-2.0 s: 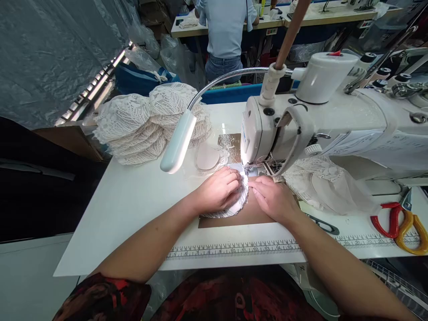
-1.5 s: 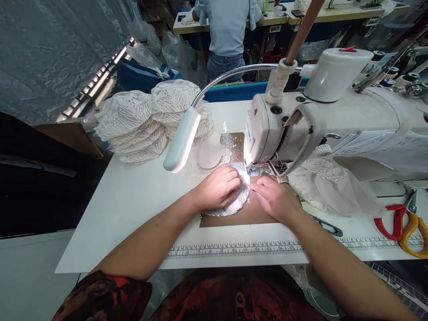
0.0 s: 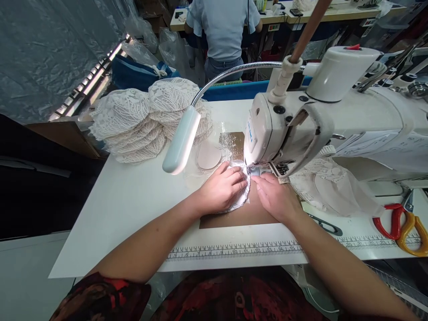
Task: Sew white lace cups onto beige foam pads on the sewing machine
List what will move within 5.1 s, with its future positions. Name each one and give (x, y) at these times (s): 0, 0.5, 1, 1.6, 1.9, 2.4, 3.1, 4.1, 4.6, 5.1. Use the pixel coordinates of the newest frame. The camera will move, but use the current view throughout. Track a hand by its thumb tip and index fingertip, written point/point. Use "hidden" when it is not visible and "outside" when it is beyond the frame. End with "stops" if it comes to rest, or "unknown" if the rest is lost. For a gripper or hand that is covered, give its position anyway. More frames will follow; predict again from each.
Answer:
white lace cup with beige foam pad: (237, 188) (237, 187) (235, 182) (235, 175) (233, 174) (230, 172) (229, 179) (233, 171) stops
left hand: (242, 190)/(249, 184) (242, 190)/(250, 183) (241, 186)/(249, 178) (239, 185)/(243, 170) (227, 181)/(232, 168) (223, 189)/(224, 193) (221, 187)/(213, 187) (237, 191)/(237, 187) (235, 184)/(229, 191) (235, 183)/(229, 190)
right hand: (261, 185)/(251, 178) (260, 187)/(249, 182) (259, 187)/(249, 184) (259, 186)/(248, 178) (260, 187)/(249, 181) (254, 194)/(244, 189) (248, 200)/(240, 196) (257, 189)/(248, 186) (257, 188)/(247, 183) (255, 190)/(242, 185)

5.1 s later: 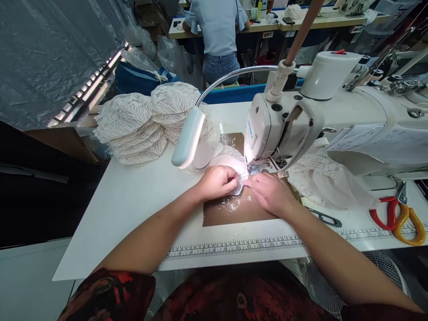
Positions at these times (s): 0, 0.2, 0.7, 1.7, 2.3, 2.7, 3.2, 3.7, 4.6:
left hand: (237, 181)/(231, 187) (236, 178)/(231, 185) (243, 187)/(249, 180) (244, 192)/(249, 181) (240, 191)/(247, 183) (240, 192)/(248, 187) (240, 192)/(248, 187) (244, 185)/(249, 178) (240, 179)/(246, 171)
right hand: (256, 187)/(243, 183) (258, 188)/(246, 188) (260, 189)/(248, 186) (261, 191)/(249, 188) (261, 191)/(248, 189) (262, 194)/(248, 190) (262, 192)/(249, 189) (261, 192)/(252, 193) (265, 186)/(250, 179)

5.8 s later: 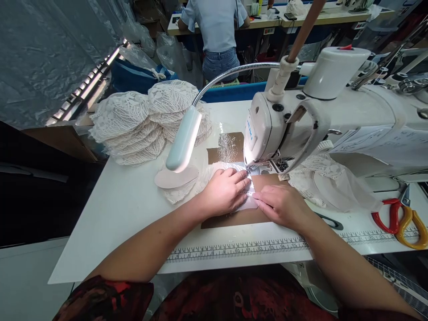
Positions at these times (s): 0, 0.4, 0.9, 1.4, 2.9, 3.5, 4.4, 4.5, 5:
white lace cup with beige foam pad: (234, 185) (233, 180) (232, 173) (230, 169) (227, 208) (232, 230) (230, 237) (231, 238) (236, 232)
black thread snips: (328, 222) (328, 222) (328, 222) (328, 222) (309, 213) (268, 206) (252, 194) (246, 204) (261, 201)
left hand: (247, 194)/(250, 181) (246, 190)/(248, 181) (242, 186)/(247, 177) (236, 183)/(244, 176) (221, 194)/(220, 171) (240, 207)/(239, 205) (241, 211)/(239, 215) (237, 214)/(240, 210) (214, 226)/(220, 217)
right hand: (257, 199)/(256, 200) (257, 196)/(253, 195) (257, 193)/(251, 188) (256, 191)/(249, 184) (315, 219)/(299, 204) (267, 209)/(255, 195) (243, 201)/(239, 191) (239, 207)/(238, 201) (252, 208)/(255, 209)

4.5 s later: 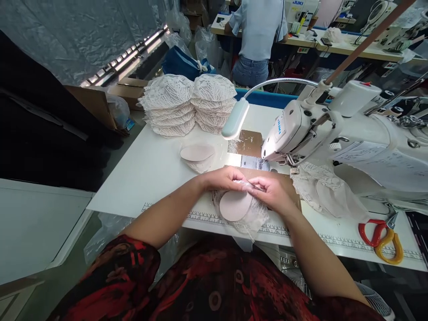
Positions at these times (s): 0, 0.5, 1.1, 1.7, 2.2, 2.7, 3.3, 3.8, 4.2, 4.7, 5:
white lace cup with beige foam pad: (241, 206) (248, 201) (241, 211) (245, 213) (257, 202) (271, 214) stops
white lace cup with beige foam pad: (199, 155) (199, 155) (199, 155) (199, 155) (217, 177) (227, 191) (232, 196) (233, 196) (231, 195) (231, 197) (229, 202)
black thread snips: (256, 186) (272, 185) (260, 189) (264, 186) (253, 211) (255, 181) (255, 177) (253, 173) (251, 177) (250, 178) (243, 181)
left hand: (249, 191)/(249, 191) (232, 192)/(233, 191) (250, 189)/(250, 194) (253, 193)/(246, 199) (223, 165)/(223, 160) (239, 173)/(238, 174) (238, 181)/(242, 173) (245, 182)/(243, 184) (245, 180)/(246, 181) (247, 183)/(238, 188) (248, 191)/(235, 193)
right hand: (250, 188)/(248, 184) (262, 188)/(263, 192) (260, 187)/(249, 183) (259, 185)/(254, 186) (262, 210)/(258, 214) (247, 186)/(245, 180) (245, 182)/(248, 181) (251, 178)/(246, 175) (252, 182)/(246, 177) (249, 182)/(245, 182) (245, 184)/(243, 185)

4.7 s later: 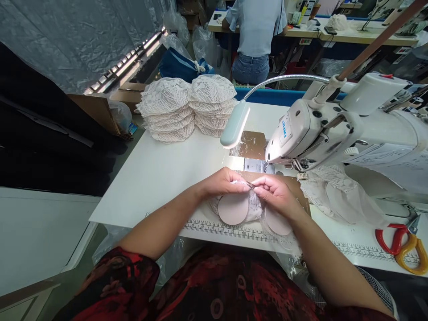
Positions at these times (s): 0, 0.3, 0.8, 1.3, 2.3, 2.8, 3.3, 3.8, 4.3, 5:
white lace cup with beige foam pad: (278, 223) (278, 223) (278, 218) (263, 215) (209, 91) (211, 88) stops
white lace cup with beige foam pad: (235, 206) (232, 211) (228, 207) (225, 220) (158, 99) (163, 92) stops
black thread snips: (254, 185) (246, 189) (286, 194) (284, 202) (212, 106) (248, 203) (334, 252) (350, 246) (320, 221) (336, 233)
white lace cup with beige foam pad: hidden hidden hidden hidden hidden hidden hidden (348, 194) (290, 217) (249, 227)
white lace cup with beige foam pad: hidden hidden hidden hidden hidden hidden hidden (360, 202) (318, 237) (254, 240)
left hand: (251, 190)/(241, 195) (252, 199)/(238, 200) (228, 157)/(238, 175) (225, 210)/(222, 207) (177, 109)/(169, 85) (219, 173)/(224, 159) (342, 224)/(359, 206) (357, 194)/(343, 193) (302, 228)/(302, 218) (240, 232)/(246, 214)
right hand: (254, 189)/(249, 188) (249, 191)/(246, 192) (273, 198)/(274, 185) (272, 201)/(270, 202) (213, 109)/(207, 101) (247, 202)/(248, 204) (321, 243)/(324, 248) (328, 239)/(327, 228) (318, 224)/(315, 209) (256, 213)/(245, 208)

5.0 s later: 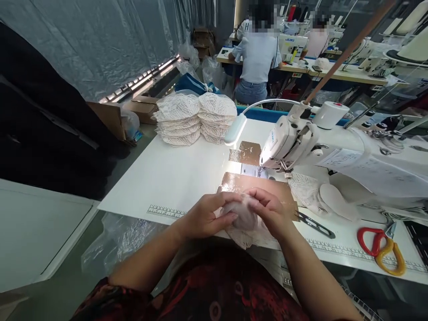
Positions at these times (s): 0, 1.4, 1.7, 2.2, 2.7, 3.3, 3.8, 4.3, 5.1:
white lace cup with beige foam pad: (242, 217) (170, 170) (173, 173) stops
white lace cup with beige foam pad: (246, 223) (327, 226) (226, 228) (243, 209) (245, 222) (241, 216) (246, 198) (253, 206) (239, 220)
left hand: (234, 217)/(240, 201) (184, 183)/(185, 176) (223, 239)/(235, 213) (230, 212)/(228, 226) (243, 216)/(244, 217) (236, 193)/(229, 212) (238, 205)/(247, 199) (224, 229)/(227, 235) (242, 217)/(243, 212)
right hand: (248, 199)/(240, 199) (304, 252)/(298, 243) (230, 231)/(222, 233) (274, 210)/(277, 210) (248, 208)/(248, 200) (249, 209)/(246, 213) (260, 204)/(254, 209) (263, 203)/(267, 207) (245, 211)/(248, 218)

